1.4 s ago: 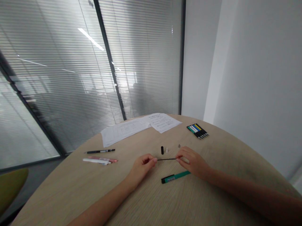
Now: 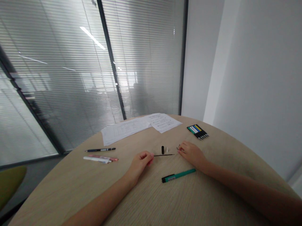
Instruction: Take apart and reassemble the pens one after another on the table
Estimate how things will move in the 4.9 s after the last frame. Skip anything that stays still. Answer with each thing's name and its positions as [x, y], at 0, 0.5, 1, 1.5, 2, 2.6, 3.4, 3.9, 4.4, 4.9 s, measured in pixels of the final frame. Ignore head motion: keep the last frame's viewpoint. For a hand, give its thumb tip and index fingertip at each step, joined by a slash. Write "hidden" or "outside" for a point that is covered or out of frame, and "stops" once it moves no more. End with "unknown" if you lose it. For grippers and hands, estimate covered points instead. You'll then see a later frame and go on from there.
green pen barrel: [178, 175] [178, 175] [178, 175] [178, 175] [178, 175] [179, 177] [178, 174] [170, 154] [170, 155] [171, 157]
thin ink refill: [162, 155] [165, 158] [172, 142] [172, 150] [173, 153] stops
black pen grip sleeve: [163, 150] [163, 150] [163, 150] [163, 150] [163, 150] [163, 150] [180, 149] [189, 145] [188, 145] [189, 147]
left hand: [154, 154]/[151, 163] [157, 156]/[153, 165] [158, 159]/[154, 167] [159, 163]/[156, 170] [169, 188]/[163, 178] [167, 184]/[167, 181] [166, 181]/[168, 177] [158, 163]/[159, 163] stops
right hand: [179, 151]/[181, 152] [177, 158]/[177, 160] [183, 151]/[184, 155] [180, 155]/[182, 159] [181, 149]/[184, 155] [173, 151]/[170, 149] [184, 150]/[182, 148] [192, 145]/[190, 144] [192, 144]/[191, 144] [193, 147]/[192, 146]

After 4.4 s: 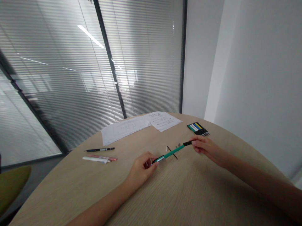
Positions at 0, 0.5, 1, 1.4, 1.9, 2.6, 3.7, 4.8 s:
green pen barrel: [168, 154] [170, 157] [171, 156] [171, 160] [172, 167] [171, 171] [168, 167] [161, 164]
black pen grip sleeve: [187, 144] [189, 147] [189, 149] [190, 153] [185, 163] [183, 167] [181, 160] [176, 155]
small white pen plunger: [167, 149] [167, 149] [167, 149] [167, 149] [167, 149] [167, 149] [170, 144] [184, 151]
left hand: [158, 163]/[158, 163] [158, 163]/[158, 163] [158, 163]/[159, 163] [158, 167]/[160, 164] [161, 173]/[164, 168] [164, 176]/[164, 175] [161, 174]/[161, 175] [159, 168]/[159, 171]
right hand: [192, 143]/[190, 143] [192, 146]/[192, 145] [193, 151]/[191, 148] [195, 155]/[193, 152] [189, 166]/[189, 165] [186, 166]/[190, 170] [171, 147]/[170, 147] [185, 152]/[184, 153]

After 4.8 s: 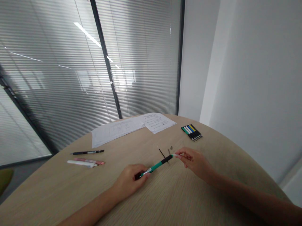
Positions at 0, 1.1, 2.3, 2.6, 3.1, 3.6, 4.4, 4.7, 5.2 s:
green pen barrel: [151, 169] [153, 168] [144, 154] [143, 153] [144, 154] [144, 154] [154, 165] [152, 160] [149, 157]
thin ink refill: [164, 156] [164, 156] [169, 167] [173, 161] [175, 152] [175, 152] [174, 162] hidden hidden
black pen grip sleeve: [167, 159] [168, 158] [155, 150] [155, 149] [156, 149] [156, 149] [167, 163] [164, 155] [159, 149]
left hand: [148, 174]/[149, 176] [148, 173]/[151, 174] [138, 158]/[140, 157] [137, 159]/[140, 157] [138, 159]/[140, 157] [138, 159]/[140, 158] [146, 169]/[148, 167] [144, 165]/[146, 163] [144, 164]/[145, 163]
right hand: [177, 156]/[175, 158] [181, 158]/[174, 149] [182, 165]/[173, 165] [186, 164]/[180, 166] [185, 155]/[179, 156] [185, 155]/[179, 156] [178, 163]/[170, 159] [180, 159]/[176, 145] [175, 167]/[168, 156]

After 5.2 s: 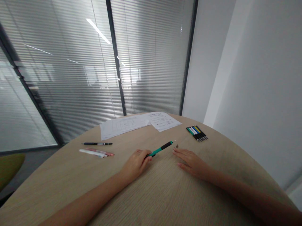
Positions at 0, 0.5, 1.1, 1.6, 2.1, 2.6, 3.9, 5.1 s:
green pen barrel: [156, 152] [156, 154] [157, 156] [157, 156] [157, 157] [159, 158] [156, 154] [157, 156]
black pen grip sleeve: [166, 146] [168, 151] [168, 155] [168, 155] [169, 155] [171, 156] [167, 151] [168, 153]
right hand: [179, 164]/[173, 154] [183, 160]/[177, 160] [184, 157]/[183, 159] [186, 154]/[183, 156] [185, 155]/[183, 157] [184, 156]/[182, 159] [177, 148]/[176, 147] [174, 153]/[173, 152]

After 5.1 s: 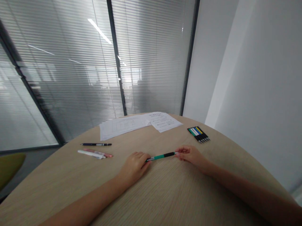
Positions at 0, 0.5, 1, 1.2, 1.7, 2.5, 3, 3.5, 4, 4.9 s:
left hand: [150, 161]/[150, 161] [152, 163]/[152, 163] [151, 162]/[151, 161] [151, 162]/[151, 162] [150, 162]/[151, 161] [151, 162]/[151, 161] [151, 162]/[151, 162] [152, 162]/[152, 162] [151, 162]/[151, 160] [155, 163]/[155, 165]
right hand: [175, 155]/[174, 154] [176, 152]/[181, 165] [175, 156]/[174, 152] [176, 155]/[176, 157] [176, 157]/[174, 153] [177, 155]/[177, 155] [176, 157]/[175, 153] [177, 154]/[181, 160] [176, 155]/[177, 155] [171, 163]/[162, 158]

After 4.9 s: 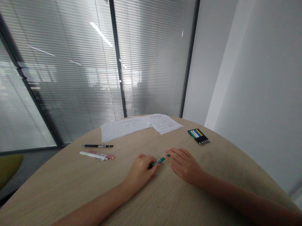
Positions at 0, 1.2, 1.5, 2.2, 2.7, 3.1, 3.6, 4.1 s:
green pen barrel: [160, 161] [180, 132] [185, 135] stops
black pen grip sleeve: hidden [181, 147] [183, 150] [184, 150] [183, 150] [184, 149] [184, 150] [192, 148]
metal pen tip cone: hidden [181, 155] [182, 158] [184, 158] [183, 158] [182, 157] [183, 158] [197, 155]
left hand: [157, 164]/[157, 166] [163, 175]/[158, 158] stops
right hand: [173, 165]/[163, 159] [180, 119]/[178, 128] [185, 120]/[187, 128] [184, 122]/[189, 129] [185, 120]/[189, 129] [185, 122]/[191, 129] [184, 121]/[190, 129] [179, 129]/[179, 133]

